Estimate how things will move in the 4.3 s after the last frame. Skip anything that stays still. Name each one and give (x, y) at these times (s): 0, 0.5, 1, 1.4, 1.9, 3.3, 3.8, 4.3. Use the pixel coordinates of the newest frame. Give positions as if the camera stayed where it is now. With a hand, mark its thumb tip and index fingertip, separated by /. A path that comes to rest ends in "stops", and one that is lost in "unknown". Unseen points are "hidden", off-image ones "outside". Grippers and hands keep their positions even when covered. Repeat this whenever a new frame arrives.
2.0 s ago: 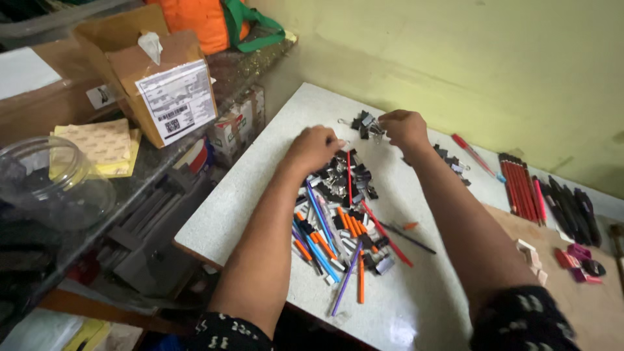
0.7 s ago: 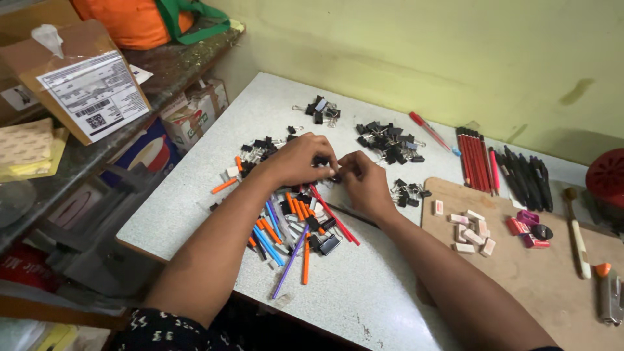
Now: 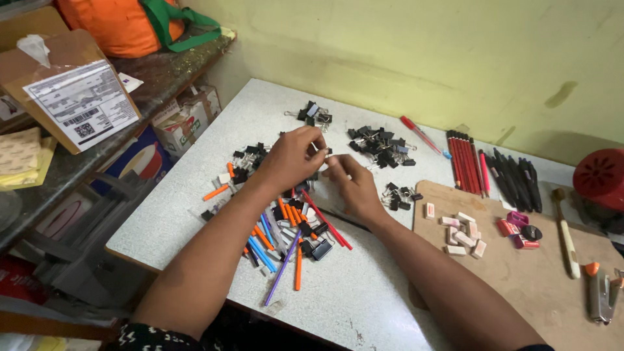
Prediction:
black binder clip: (325, 153) (322, 157) (328, 153) (323, 160) (322, 166) (331, 131) hidden hidden
left hand: (324, 153)/(318, 148) (324, 147)/(321, 146) (323, 157)/(322, 151) (325, 167)/(327, 154) (324, 172)/(324, 164) (303, 187)/(299, 174) (329, 175)/(325, 162) (327, 188)/(325, 173)
right hand: (332, 161)/(328, 167) (329, 166)/(324, 168) (332, 164)/(329, 174) (327, 169)/(327, 175) (322, 172)/(330, 168) (333, 130)/(331, 126) (340, 190)/(343, 180) (340, 193)/(342, 187)

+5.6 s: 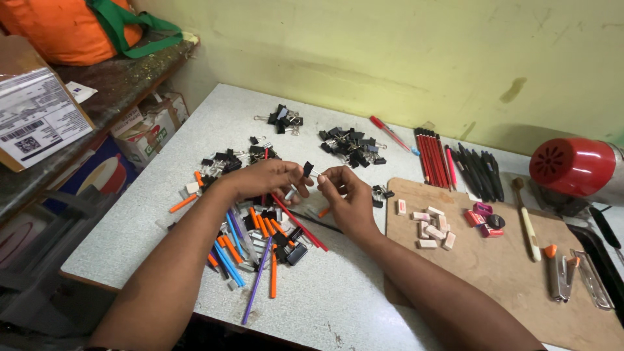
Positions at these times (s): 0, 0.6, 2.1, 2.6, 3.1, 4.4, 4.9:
black binder clip: (308, 170) (308, 175) (310, 179) (309, 179) (303, 170) (307, 174) (337, 158)
left hand: (303, 169)/(306, 190) (307, 182)/(312, 172) (305, 183)/(305, 178) (306, 183)/(304, 180) (302, 174)/(305, 155) (306, 178)/(306, 169) (280, 118)/(273, 122)
right hand: (321, 180)/(323, 181) (316, 184)/(320, 182) (323, 185)/(317, 177) (321, 183)/(316, 182) (319, 184)/(315, 178) (315, 183)/(318, 186) (353, 165)/(354, 168)

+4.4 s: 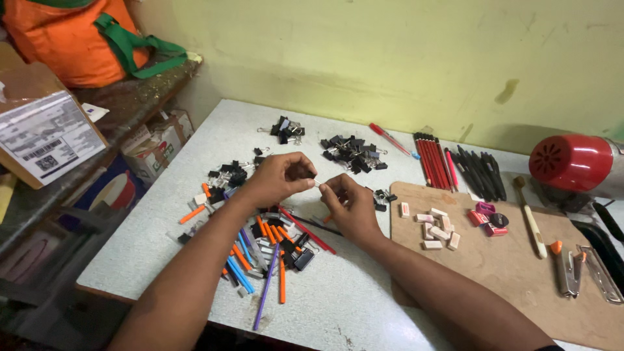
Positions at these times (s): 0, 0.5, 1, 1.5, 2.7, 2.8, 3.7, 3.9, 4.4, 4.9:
black binder clip: (314, 180) (342, 164) (374, 156) (387, 146) hidden hidden hidden hidden hidden hidden
black pencil sharpener: hidden (311, 173) (311, 173) (311, 173) (282, 188) (291, 184) (490, 209) (465, 232) stops
black binder clip: hidden hidden hidden hidden (270, 172) (269, 171) (303, 195) (309, 196) (305, 183) (307, 191)
left hand: (313, 184)/(312, 176) (285, 128)/(279, 132) (301, 178)/(301, 164) (265, 164)/(267, 153) (268, 189)/(278, 175) (268, 186)/(275, 173) (305, 205)/(305, 196) (311, 203)/(312, 197) (307, 192)/(311, 183) (301, 194)/(308, 193)
right hand: (322, 189)/(325, 192) (359, 171)/(359, 173) (392, 145)/(386, 150) (409, 141)/(403, 143) (290, 198)/(283, 183) (298, 193)/(297, 177) (490, 202)/(498, 196) (493, 187)/(494, 184) (315, 199)/(314, 178) (312, 196)/(310, 183)

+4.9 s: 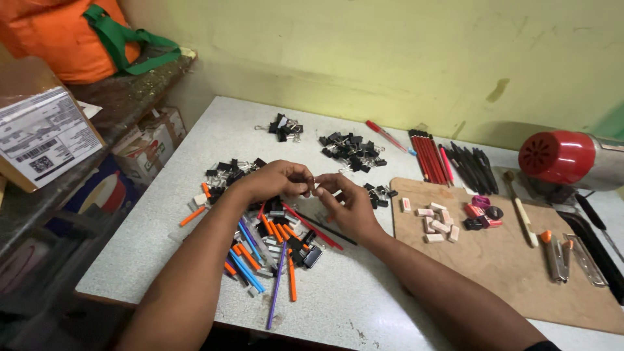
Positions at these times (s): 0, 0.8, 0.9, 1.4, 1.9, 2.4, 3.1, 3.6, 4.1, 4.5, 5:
left hand: (306, 191)/(312, 189) (306, 192)/(312, 185) (308, 192)/(311, 183) (313, 190)/(317, 182) (308, 191)/(306, 190) (297, 192)/(302, 190) (309, 187)/(315, 162) (309, 185)/(317, 165) stops

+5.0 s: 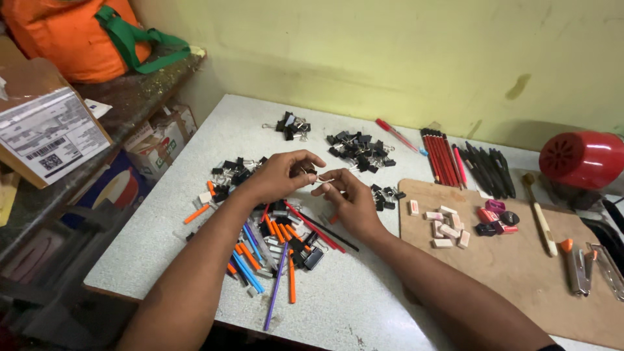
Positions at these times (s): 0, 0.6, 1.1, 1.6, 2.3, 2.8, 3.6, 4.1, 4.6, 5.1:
black binder clip: (313, 177) (390, 152) (375, 154) hidden hidden hidden hidden hidden hidden hidden
small black binder clip: hidden hidden hidden (285, 167) (315, 173) (321, 180) (329, 170) (328, 175) (329, 182) (331, 181)
left hand: (314, 180)/(320, 166) (293, 171)/(291, 156) (270, 154)/(283, 152) (291, 182)/(288, 165) (315, 176)/(314, 172) (324, 170)/(315, 169) (324, 169)/(329, 164) (323, 171)/(325, 174) (328, 177)/(322, 180) (329, 177)/(326, 179)
right hand: (324, 187)/(322, 180) (397, 151)/(397, 148) (385, 157)/(385, 152) (327, 202)/(321, 196) (321, 195)/(325, 182) (317, 192)/(324, 171) (333, 178)/(335, 167) (334, 180)/(332, 173) (333, 185)/(333, 177) (336, 187)/(336, 178)

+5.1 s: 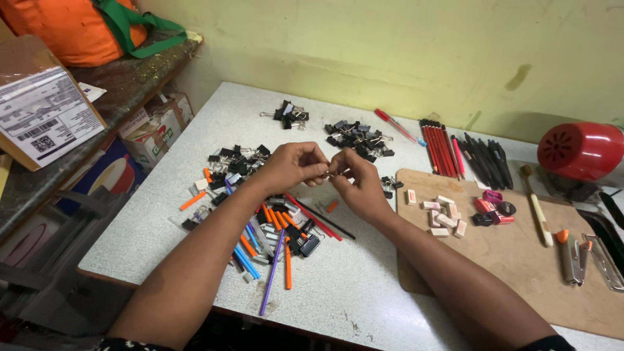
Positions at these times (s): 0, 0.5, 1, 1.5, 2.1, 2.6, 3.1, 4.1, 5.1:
small black binder clip: (330, 172) (331, 168) (328, 166) (328, 167) (325, 163) (407, 191) hidden hidden hidden
small black binder clip: hidden hidden hidden hidden hidden hidden hidden (286, 168) (313, 160)
left hand: (329, 168)/(325, 170) (327, 165)/(330, 163) (326, 163)/(328, 163) (326, 162)/(326, 163) (324, 162)/(324, 153) (303, 140)/(303, 130) (253, 149)/(257, 137) (276, 172)/(282, 162) (309, 159)/(305, 157)
right hand: (335, 178)/(335, 169) (333, 173)/(338, 166) (336, 170)/(332, 165) (336, 169)/(332, 165) (326, 166)/(330, 165) (416, 173)/(402, 180) (364, 177)/(363, 161) (328, 195)/(327, 188) (315, 185)/(317, 175)

